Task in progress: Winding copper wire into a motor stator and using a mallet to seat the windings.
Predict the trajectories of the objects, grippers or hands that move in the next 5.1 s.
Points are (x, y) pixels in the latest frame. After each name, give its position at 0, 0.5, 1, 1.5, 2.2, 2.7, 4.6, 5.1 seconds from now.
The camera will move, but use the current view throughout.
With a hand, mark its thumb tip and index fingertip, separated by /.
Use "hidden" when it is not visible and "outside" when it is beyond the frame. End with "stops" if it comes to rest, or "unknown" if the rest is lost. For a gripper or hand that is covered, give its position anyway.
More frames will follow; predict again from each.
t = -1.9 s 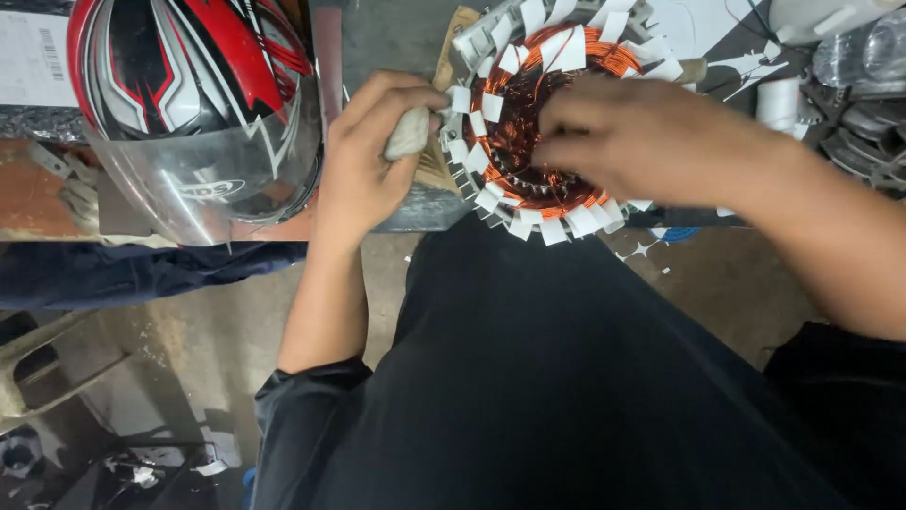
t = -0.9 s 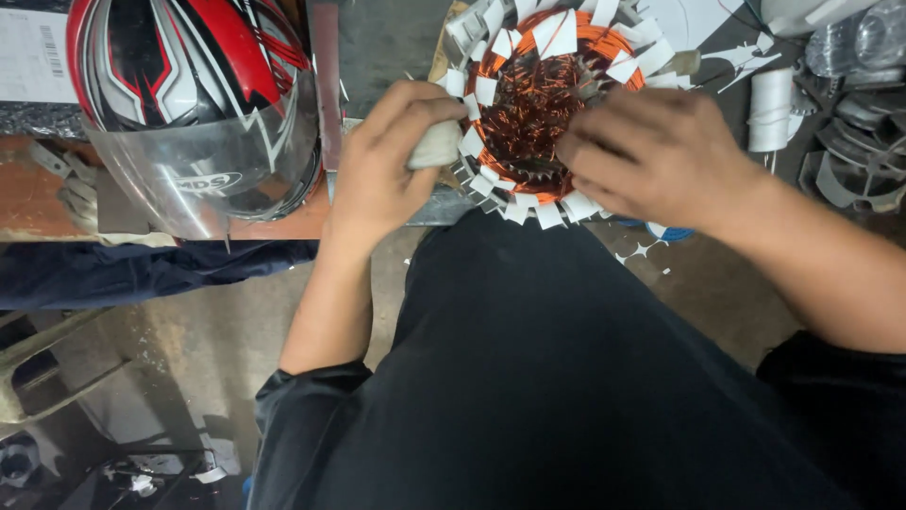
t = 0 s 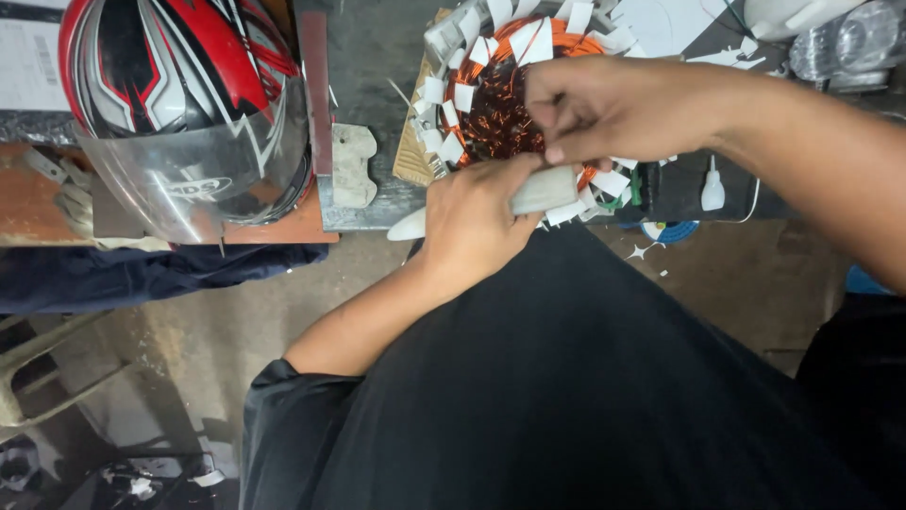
motor stator with copper windings: (524, 102) (536, 101) (541, 106) (538, 108) (536, 116) (527, 107) (526, 108) (536, 102)
pointed off-white plastic stick: (488, 207) (501, 193) (507, 184) (503, 193) (512, 221) (502, 221) hidden (396, 17)
left hand: (537, 204)/(541, 164) (548, 194)/(541, 169) (539, 186)/(542, 154) (518, 200)/(522, 168) (530, 212)/(553, 173) (549, 200)/(550, 169) unknown
right hand: (550, 156)/(561, 136) (554, 164)/(554, 153) (557, 199)/(550, 155) (540, 201)/(541, 157) (570, 187)/(589, 147) (564, 198)/(557, 150) (557, 134)/(575, 135) (618, 175)/(656, 105)

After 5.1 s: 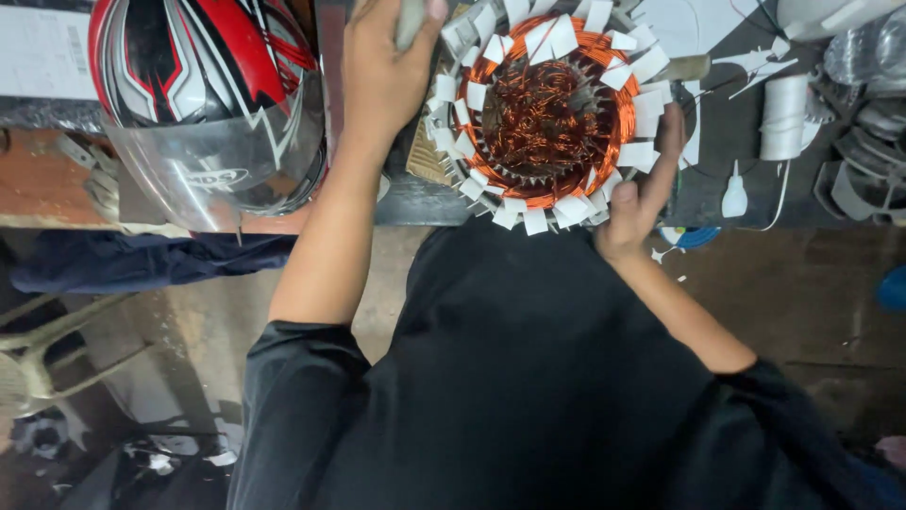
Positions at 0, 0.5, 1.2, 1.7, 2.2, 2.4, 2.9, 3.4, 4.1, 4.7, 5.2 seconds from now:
pointed off-white plastic stick: (411, 21) (381, 137) (667, 134) (733, 197) (562, 246) (559, 259) (575, 253) (583, 223) (532, 197) (542, 214) (492, 193)
mallet with black handle: (678, 92) (678, 92) (678, 92) (678, 92) (678, 92) (678, 92) (678, 92) (825, 74) (641, 24) (592, 156) (690, 89)
left hand: (435, 8)/(421, 36) (409, 129)/(393, 150) (653, 249)/(608, 125) (544, 184)/(552, 180) (557, 117)/(555, 131) (577, 266)/(596, 180) (634, 247)/(586, 257) (645, 209)/(585, 242) (549, 240)/(531, 247) (573, 223)/(543, 237) (513, 185)/(499, 218)
right hand: (627, 188)/(671, 117) (685, 92)/(643, 30) (650, 202)/(632, 175) (700, 214)/(736, 172) (536, 237)/(545, 223) (550, 240)/(554, 231) (664, 157)/(695, 136) (807, 154)/(813, 87) (668, 165)/(654, 99) (646, 229)/(611, 172) (718, 172)/(709, 98)

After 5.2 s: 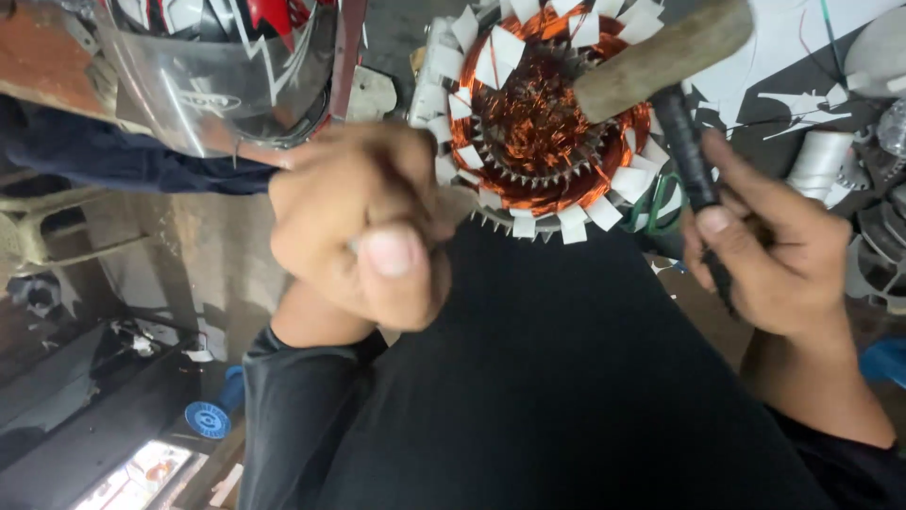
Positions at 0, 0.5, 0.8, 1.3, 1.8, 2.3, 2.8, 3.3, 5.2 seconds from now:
pointed off-white plastic stick: (403, 227) (449, 307) (464, 305) (446, 295) (228, 250) (339, 162) (499, 158) (312, 200) (165, 232)
mallet with black handle: (682, 142) (671, 159) (661, 104) (561, 184) (685, 159) (653, 172) (655, 174) (690, 149) (759, 198)
left hand: (401, 240)/(424, 244) (478, 316)/(461, 295) (492, 361)/(459, 327) (457, 357)/(439, 316) (161, 278)/(183, 274) (344, 163)/(392, 189) (513, 175)/(495, 148) (207, 259)/(291, 258) (219, 205)/(132, 264)
right hand: (702, 227)/(717, 146) (689, 248)/(703, 169) (661, 214)/(669, 147) (589, 249)/(578, 201) (679, 247)/(702, 172) (651, 264)/(667, 190) (649, 263)/(671, 188) (605, 227)/(631, 194) (698, 263)/(760, 210)

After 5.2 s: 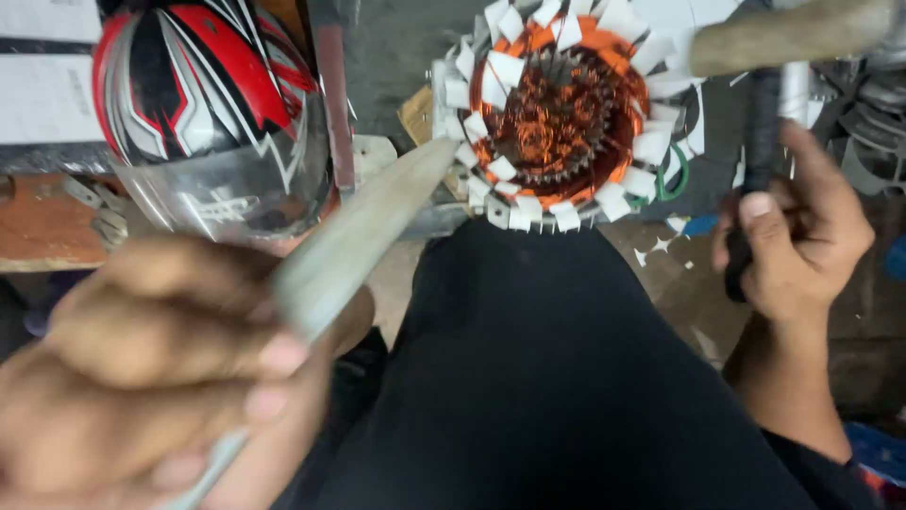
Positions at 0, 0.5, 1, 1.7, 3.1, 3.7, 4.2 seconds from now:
motor stator with copper windings: (556, 113) (556, 113) (563, 103) (583, 109) (574, 111) (568, 104) (581, 107)
pointed off-white plastic stick: (304, 297) (367, 88) (434, 19) (408, 223) (662, 225) (593, 235) (521, 224)
mallet with black handle: (764, 127) (669, 111) (672, 143) (672, 143) hidden hidden hidden
left hand: (343, 259)/(284, 336) (414, 64)/(392, 53) (450, 5)/outside (387, 163)/(390, 165) (537, 186)/(522, 181) (512, 179)/(494, 170) (506, 141)/(487, 158)
right hand: (747, 195)/(784, 129) (670, 151)/(675, 123) (640, 193)/(658, 133) (775, 44)/(766, 5) (643, 241)/(669, 211) (558, 247)/(575, 223) (482, 210)/(494, 215)

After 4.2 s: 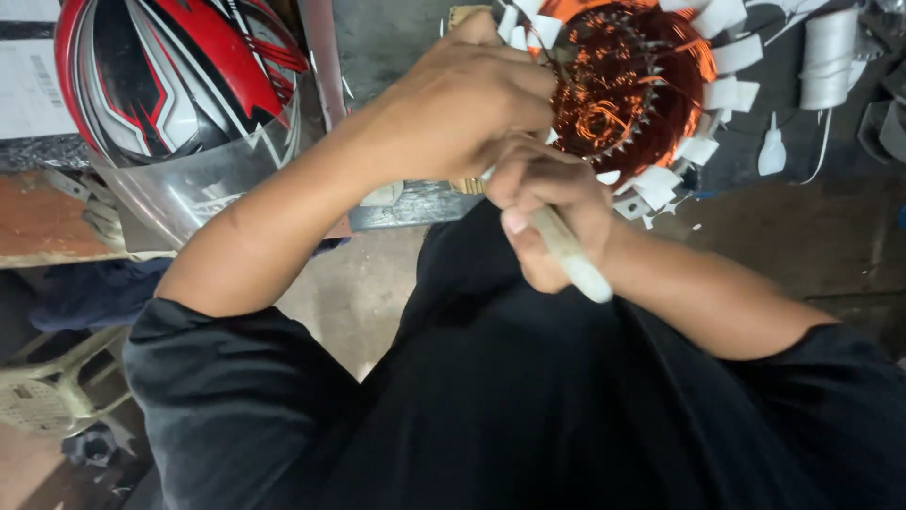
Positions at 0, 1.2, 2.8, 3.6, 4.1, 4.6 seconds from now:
pointed off-white plastic stick: (555, 238) (583, 217) hidden (671, 77) hidden hidden
mallet with black handle: hidden (707, 109) (768, 120) (737, 136) (596, 163) (670, 140)
left hand: (530, 133)/(510, 154) (602, 332)/(591, 282) unknown
right hand: (512, 225)/(523, 225) (752, 194)/(756, 123) (785, 192)/(802, 117) (739, 225)/(767, 145) (601, 244)/(613, 181) (615, 234)/(641, 177)

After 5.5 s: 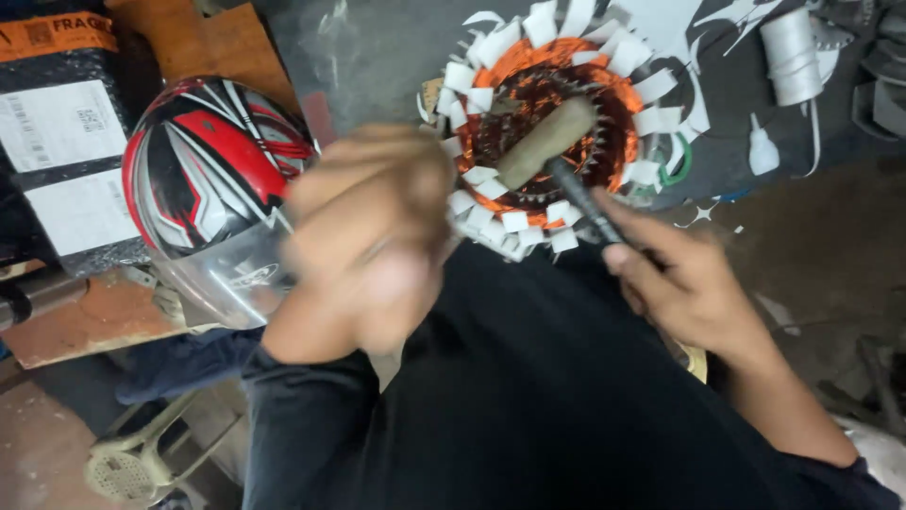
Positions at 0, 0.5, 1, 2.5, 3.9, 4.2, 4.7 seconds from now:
motor stator with copper windings: (545, 135) (545, 135) (550, 130) (547, 140) (543, 135) (541, 129) (503, 131)
pointed off-white plastic stick: (418, 248) (356, 162) hidden (710, 269) (651, 238) (575, 253) (533, 328)
mallet with black handle: (571, 184) (691, 82) (683, 105) stops
left hand: (410, 229)/(434, 247) (387, 143)/(377, 147) (450, 20)/(465, 25) (522, 216)/(515, 210) (480, 186)/(506, 204) (502, 181)/(481, 198) (503, 242)/(537, 227)
right hand: (619, 251)/(609, 193) (696, 138)/(701, 101) (619, 240)/(683, 141) (794, 317)/(689, 282) (674, 251)/(617, 257) (591, 278)/(547, 274) (489, 310)/(502, 285)

